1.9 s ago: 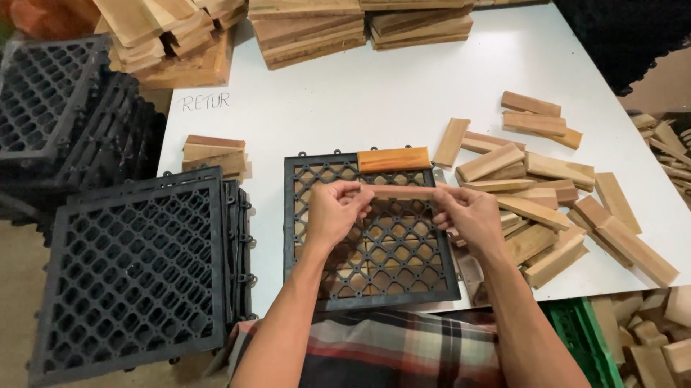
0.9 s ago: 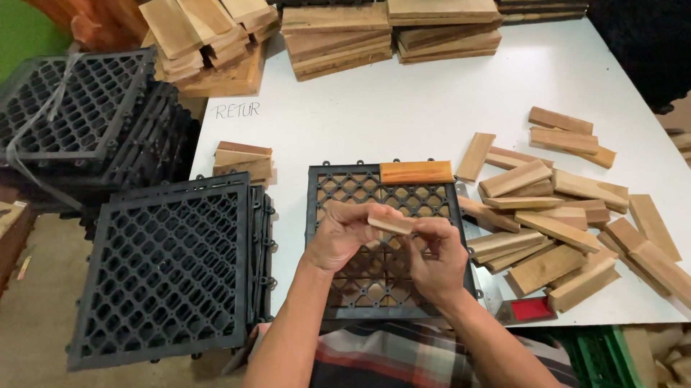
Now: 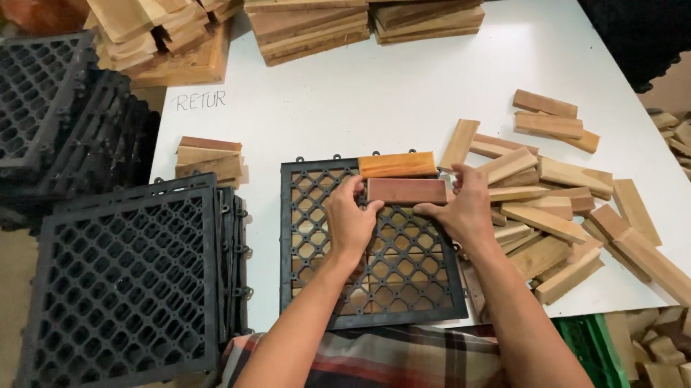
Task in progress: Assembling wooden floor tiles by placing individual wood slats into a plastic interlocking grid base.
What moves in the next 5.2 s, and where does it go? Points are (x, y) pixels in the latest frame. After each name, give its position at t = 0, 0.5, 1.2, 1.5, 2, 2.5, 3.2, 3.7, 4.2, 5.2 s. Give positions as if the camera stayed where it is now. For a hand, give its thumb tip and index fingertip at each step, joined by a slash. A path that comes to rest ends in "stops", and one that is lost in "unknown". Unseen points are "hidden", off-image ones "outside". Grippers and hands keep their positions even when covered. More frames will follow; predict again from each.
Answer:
tan wood slat: (543, 221) (543, 221) (543, 221) (534, 220) (484, 236) (437, 242) (411, 227) (407, 221) (397, 230) (411, 247)
left hand: (381, 203)/(361, 178) (375, 203)/(355, 175) (394, 205)/(374, 169) (423, 223)/(406, 185) (476, 257)/(459, 195) (421, 258)/(413, 238) (360, 220)/(375, 197) (358, 224)/(350, 207) (341, 212)/(345, 211) (396, 254)/(407, 241)
right hand: (419, 211)/(454, 168) (421, 206)/(442, 188) (453, 200)/(461, 192) (536, 238)/(533, 211) (493, 245)/(499, 222) (466, 232)/(481, 214) (451, 221)/(447, 217) (447, 230)/(454, 214) (434, 246)/(441, 239) (423, 239)/(422, 243)

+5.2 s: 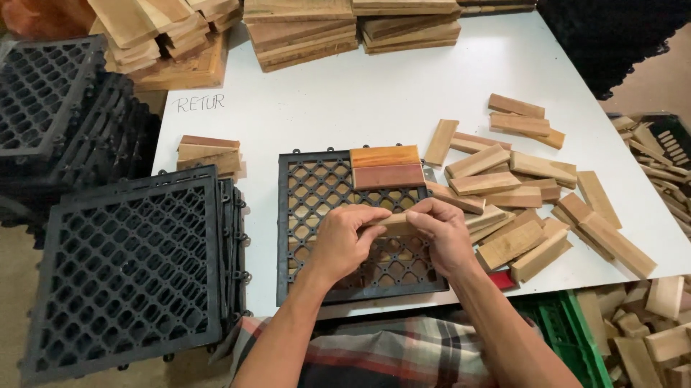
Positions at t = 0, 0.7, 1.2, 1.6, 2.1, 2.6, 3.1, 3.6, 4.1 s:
tan wood slat: (397, 223) (388, 219) (395, 203) stops
pale streaked wood slat: (483, 220) (483, 220) (483, 220) (483, 220) (482, 220) (529, 192) (482, 209) (407, 217) (410, 221)
left hand: (384, 225)/(393, 213) (377, 219)/(350, 203) (368, 220)/(357, 201) (370, 214)/(351, 192) (447, 236)/(438, 201) (486, 214)/(479, 198) (421, 217)/(406, 169) (381, 222)/(360, 182) (380, 223)/(360, 182)
right hand: (408, 214)/(407, 218) (419, 210)/(423, 204) (408, 219)/(427, 190) (410, 213)/(430, 192) (486, 228)/(501, 201) (517, 193)/(524, 179) (474, 215)/(501, 174) (438, 225)/(460, 180) (438, 236)/(455, 190)

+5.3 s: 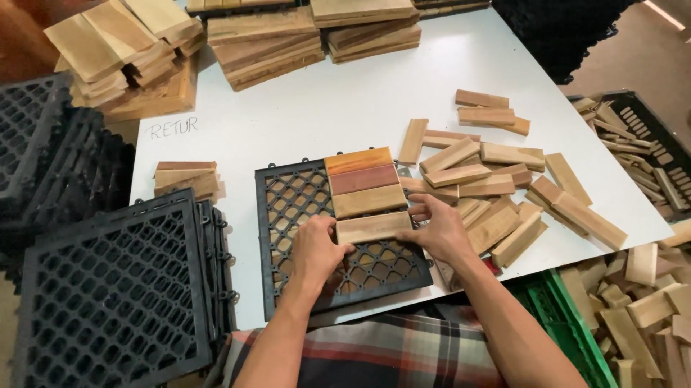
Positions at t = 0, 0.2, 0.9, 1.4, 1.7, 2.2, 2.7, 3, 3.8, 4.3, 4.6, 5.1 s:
brown wood slat: (430, 190) (430, 190) (430, 190) (426, 184) (464, 165) (453, 189) (398, 233) (392, 263) (382, 247) stops
golden tan wood slat: (457, 176) (457, 176) (457, 176) (457, 176) (457, 176) (457, 176) (457, 176) (457, 176) (457, 176) (457, 176) (457, 176) (435, 167)
left hand: (351, 253)/(336, 228) (354, 249)/(334, 223) (433, 243)/(427, 217) (426, 196)/(424, 163) (460, 178)/(460, 169) (444, 191)/(434, 171) (376, 252)/(366, 214) (377, 285)/(361, 251) (368, 268)/(338, 237) (400, 265)/(378, 222) (445, 266)/(416, 214) (453, 201)/(440, 165)
right hand: (399, 241)/(411, 200) (404, 236)/(417, 196) (494, 198)/(497, 208) (482, 195)/(489, 181) (488, 174)/(492, 158) (466, 189)/(464, 176) (414, 250)/(426, 202) (416, 278)/(412, 238) (404, 262)/(417, 232) (505, 220)/(510, 214) (509, 208)/(528, 231) (516, 182)/(528, 167)

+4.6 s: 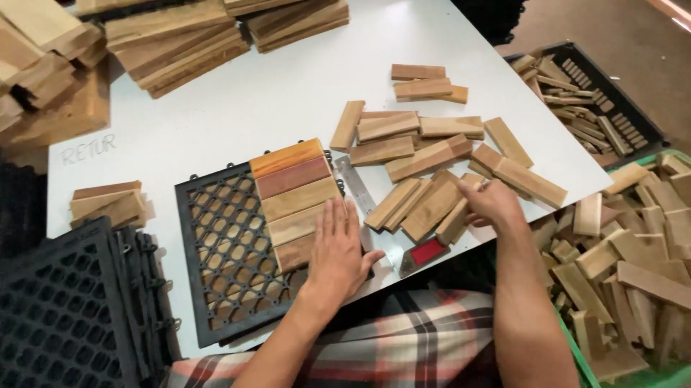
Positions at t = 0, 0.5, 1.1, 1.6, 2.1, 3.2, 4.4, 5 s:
light pinkish wood slat: (418, 162) (422, 159) (422, 143) (392, 159) (345, 213) (332, 273) (328, 276) (322, 279)
golden tan wood slat: (381, 151) (383, 147) (384, 123) (288, 234) (253, 243) (255, 302) (258, 291) (252, 240)
left hand: (387, 256)/(352, 205) (402, 182)/(383, 147) (385, 122)/(389, 124) (273, 220)/(280, 220) (226, 223)/(247, 223) (283, 296)/(270, 284) (282, 268)/(270, 281) (258, 242)/(250, 212)
right hand: (448, 183)/(473, 203) (452, 156)/(463, 138) (426, 155)/(430, 147) (413, 185)/(403, 164) (372, 210)/(368, 205) (346, 274)/(365, 255) (348, 272)/(361, 267) (305, 234)/(305, 220)

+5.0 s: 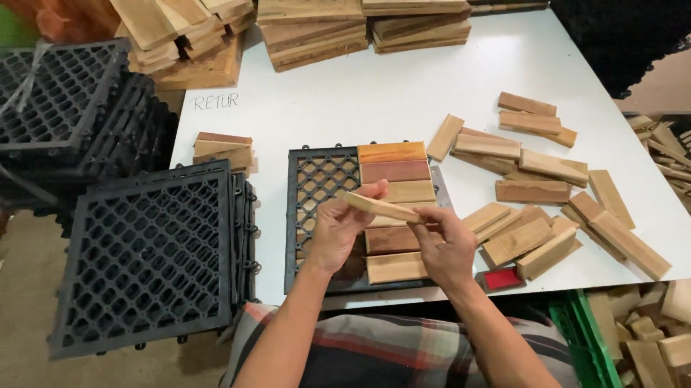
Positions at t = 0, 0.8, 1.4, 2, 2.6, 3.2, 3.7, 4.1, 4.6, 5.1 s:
golden tan wood slat: (383, 208) (383, 203) (374, 200) (372, 197) (373, 198) (367, 211) (317, 190) (320, 156) stops
left hand: (382, 212)/(380, 185) (369, 222)/(347, 178) (357, 218)/(339, 184) (352, 218)/(338, 177) (351, 217)/(340, 177) (346, 236)/(337, 205) (291, 192)/(279, 180) (297, 169)/(285, 158) (303, 174)/(296, 166) (309, 167)/(303, 143)
right hand: (411, 220)/(416, 207) (418, 209)/(427, 184) (403, 219)/(417, 183) (403, 220)/(415, 176) (410, 219)/(420, 179) (399, 220)/(405, 182) (339, 212)/(346, 180) (344, 171)/(345, 146) (356, 172)/(350, 149) (360, 151)/(358, 126)

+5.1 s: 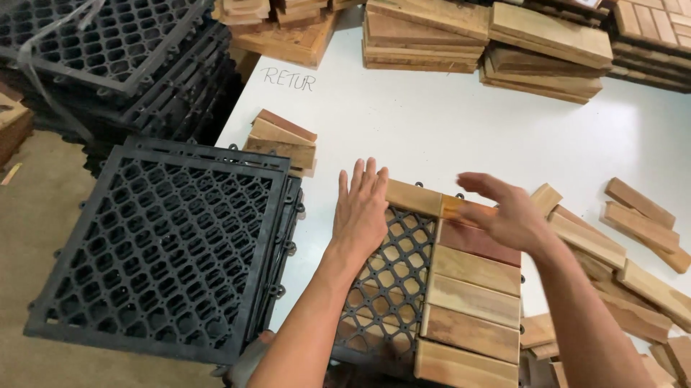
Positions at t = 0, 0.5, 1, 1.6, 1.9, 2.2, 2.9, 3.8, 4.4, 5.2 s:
pale beige wood slat: (655, 295) (648, 287) (599, 222) (416, 222) (421, 237) (415, 242) (395, 218) (368, 205) stops
light grained wood slat: (539, 329) (539, 329) (539, 329) (539, 329) (539, 329) (539, 329) (539, 329) (557, 324) (606, 305) (437, 266)
honey-brown wood slat: (601, 381) (601, 381) (601, 381) (601, 381) (601, 381) (601, 381) (601, 381) (601, 381) (612, 364) (587, 292)
left hand: (382, 203)/(384, 171) (390, 207)/(407, 185) (424, 200)/(411, 169) (388, 238)/(379, 191) (389, 248)/(390, 214) (391, 252)/(390, 220) (370, 237)/(359, 194) (558, 336)/(549, 320) (603, 293)/(617, 293) (442, 265)/(438, 242)
right hand: (454, 210)/(458, 176) (585, 278)/(615, 265) (592, 254)/(623, 235) (442, 260)/(481, 209) (463, 273)/(495, 230) (455, 283)/(481, 239) (417, 247)/(439, 220) (613, 347)/(629, 332) (619, 358)/(637, 330) (573, 300)/(584, 313)

